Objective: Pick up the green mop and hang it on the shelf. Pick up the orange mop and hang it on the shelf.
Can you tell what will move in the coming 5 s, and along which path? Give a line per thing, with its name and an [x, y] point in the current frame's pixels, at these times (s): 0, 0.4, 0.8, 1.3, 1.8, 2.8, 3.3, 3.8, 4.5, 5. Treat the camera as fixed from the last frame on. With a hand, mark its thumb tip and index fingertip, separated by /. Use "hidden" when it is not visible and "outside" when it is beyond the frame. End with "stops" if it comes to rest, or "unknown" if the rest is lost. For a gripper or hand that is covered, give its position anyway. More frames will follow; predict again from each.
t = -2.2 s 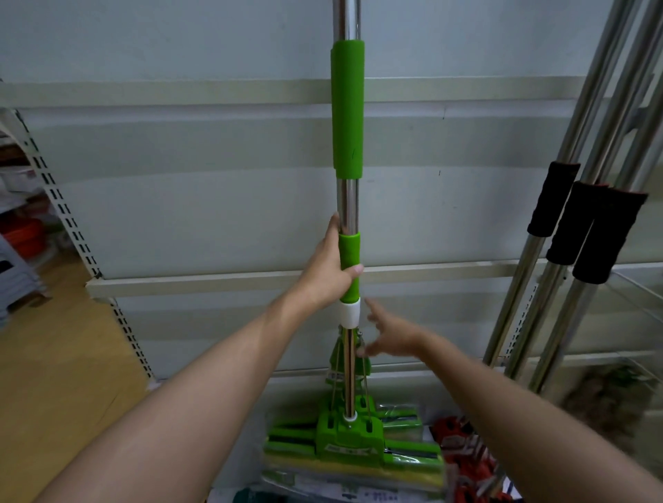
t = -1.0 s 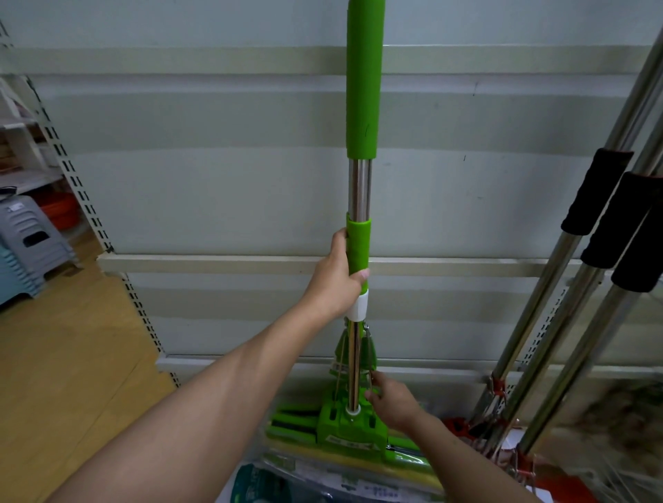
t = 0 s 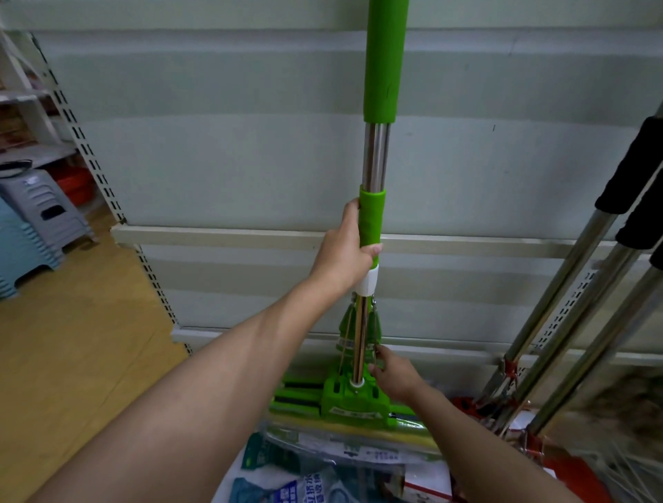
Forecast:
left hand: [379, 242]/[361, 198] [381, 241]/[362, 197] [383, 241]/[361, 196] [382, 240]/[359, 196] [383, 244]/[360, 202] [381, 245]/[363, 220] [379, 241]/[357, 209] [362, 268]/[328, 229] outside unknown
right hand: [369, 362]/[372, 343] [371, 359]/[370, 343] [371, 358]/[372, 345] [372, 359]/[372, 345] [369, 363]/[370, 354] [381, 350]/[386, 341] [388, 347]/[392, 318] [369, 310]/[389, 276] outside unknown

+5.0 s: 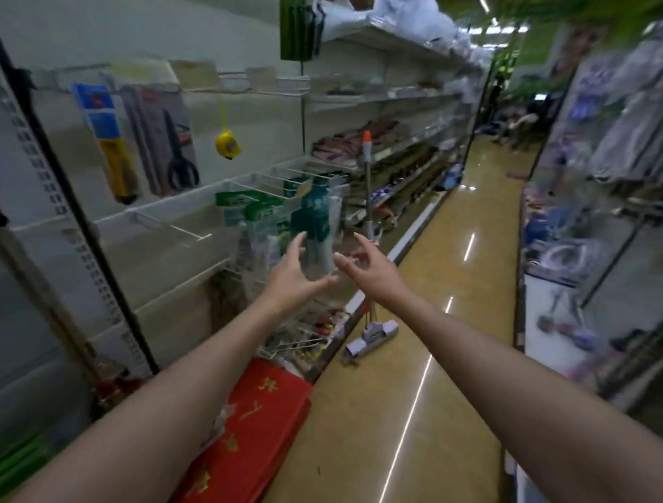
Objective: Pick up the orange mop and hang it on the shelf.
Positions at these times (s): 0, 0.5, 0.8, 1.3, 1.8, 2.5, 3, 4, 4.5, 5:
orange and grey mop: [371, 239] [371, 239] [371, 239] [371, 239] [371, 239] [371, 239] [371, 233] [393, 233] [405, 220] [397, 236]
left hand: [342, 276]/[306, 229] [398, 237]/[366, 201] [399, 213]/[371, 185] [407, 191]/[378, 176] [405, 176]/[377, 170] [381, 169]/[359, 164] [379, 162]/[361, 163] [388, 157]/[388, 154] unknown
right hand: [332, 252]/[354, 229] [387, 220]/[394, 211] [383, 199]/[389, 186] [404, 179]/[408, 170] [397, 171]/[393, 166] [376, 162]/[371, 158] [373, 147]/[366, 144] [396, 136]/[395, 140] [415, 114]/[411, 121] [440, 75]/[437, 83]

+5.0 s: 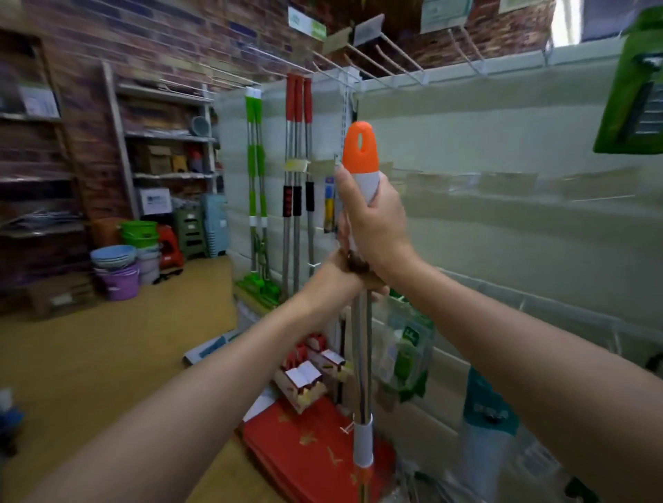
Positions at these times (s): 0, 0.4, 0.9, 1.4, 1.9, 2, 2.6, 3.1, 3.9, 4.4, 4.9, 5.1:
orange and grey mop: [363, 444] [286, 389] [262, 323] [236, 288] [215, 272] [216, 268] [227, 249] [225, 230] [202, 217] [190, 207] [187, 197] [184, 194]
left hand: [384, 285]/[391, 263] [301, 257]/[299, 240] [269, 209]/[271, 204] [234, 197]/[238, 194] [219, 204]/[217, 197] [220, 202]/[218, 194] [226, 189]/[224, 182] [214, 183]/[220, 175] [189, 172]/[190, 167] [174, 165]/[181, 157] [173, 156]/[177, 148] [173, 152]/[173, 143]
right hand: [337, 170]/[348, 184] [261, 151]/[270, 162] [242, 142]/[250, 144] [209, 141]/[213, 146] [196, 141]/[198, 142] [201, 143]/[201, 144] [215, 148]/[211, 162] [201, 142]/[203, 155] [180, 136]/[183, 146] [165, 132]/[169, 142] [164, 126]/[169, 132] [164, 122]/[169, 128]

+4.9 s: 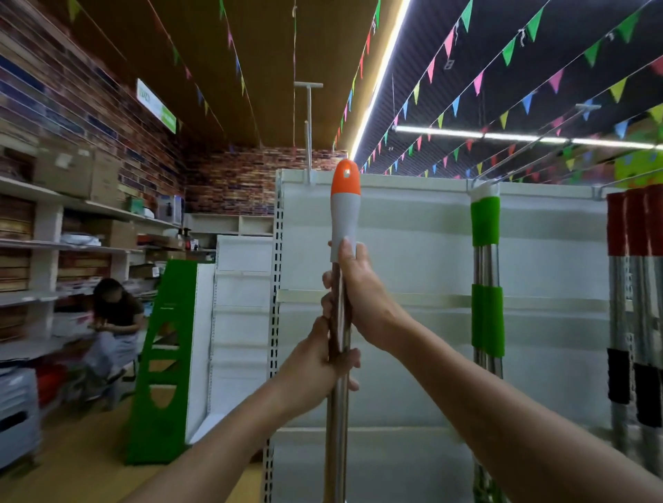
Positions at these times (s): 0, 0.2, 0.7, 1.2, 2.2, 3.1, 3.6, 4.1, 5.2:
orange and grey mop: [336, 487] [316, 478] [289, 426] [291, 409] [297, 400] [292, 410] [292, 401] [297, 394] [295, 390]
left hand: [362, 346]/[351, 311] [344, 329]/[335, 295] [323, 296]/[316, 268] [322, 274]/[316, 252] [321, 269]/[317, 250] [320, 272]/[311, 263] [321, 244]/[310, 227] [322, 255]/[313, 239] [309, 279]/[299, 231]
right hand: [341, 236]/[330, 255] [324, 222]/[312, 240] [300, 187]/[293, 211] [301, 171]/[294, 196] [300, 172]/[295, 196] [303, 133]/[311, 127] [301, 124]/[296, 145] [307, 140]/[301, 145] [302, 226]/[317, 188]

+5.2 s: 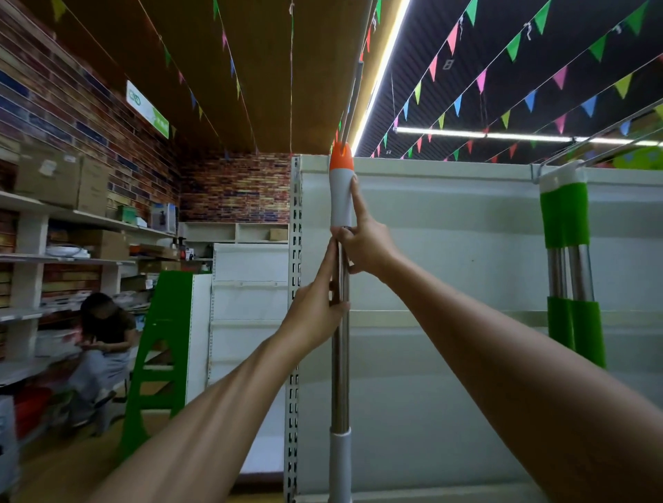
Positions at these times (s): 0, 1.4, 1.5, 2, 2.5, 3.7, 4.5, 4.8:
orange and grey mop: [341, 467] [338, 439] [337, 442] [340, 447] [334, 451] stops
left hand: [345, 298]/[333, 231] [340, 296]/[326, 244] [339, 299]/[326, 247] [348, 375]/[324, 326] [342, 374]/[322, 330] [343, 427]/[330, 392] [342, 446]/[323, 396] [342, 458]/[328, 422]
right hand: [335, 226]/[355, 174] [337, 254]/[346, 205] [336, 263]/[346, 212] [342, 393]/[350, 348] [336, 411]/[346, 357] [325, 474]/[336, 408] [327, 484]/[333, 428] [329, 487]/[336, 434]

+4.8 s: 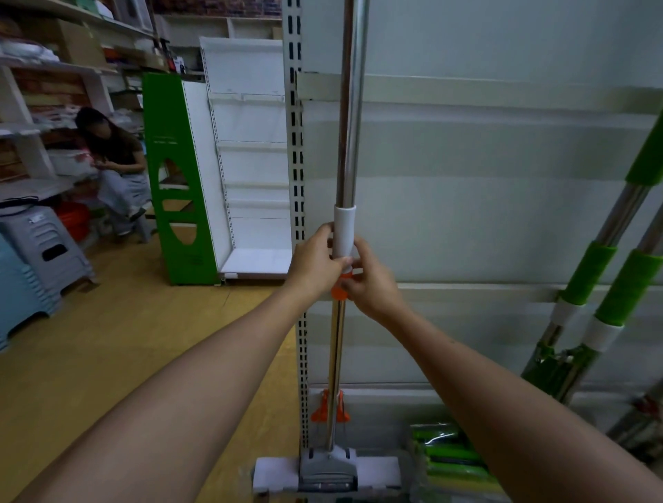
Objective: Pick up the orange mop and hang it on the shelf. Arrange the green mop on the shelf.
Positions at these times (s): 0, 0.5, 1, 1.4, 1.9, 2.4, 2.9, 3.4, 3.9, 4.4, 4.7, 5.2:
left hand: [352, 253]/[338, 222] [356, 300]/[336, 261] [382, 305]/[381, 260] [579, 383]/[544, 289] outside/[604, 312] [640, 347]/[608, 295] [612, 319]/[587, 303] [613, 318]/[583, 301] [613, 320]/[588, 304] [613, 315]/[585, 262] [626, 307]/[601, 263] [625, 296]/[606, 261]
right hand: [337, 276]/[346, 234] [345, 311]/[362, 268] [427, 381]/[441, 342] [570, 402]/[599, 349] [659, 391]/outside [626, 326]/[631, 286] [612, 300]/[617, 266] [605, 295]/[602, 257] [635, 278]/[637, 231] [616, 261]/[619, 221] [616, 263]/[614, 225] [612, 264]/[609, 228]

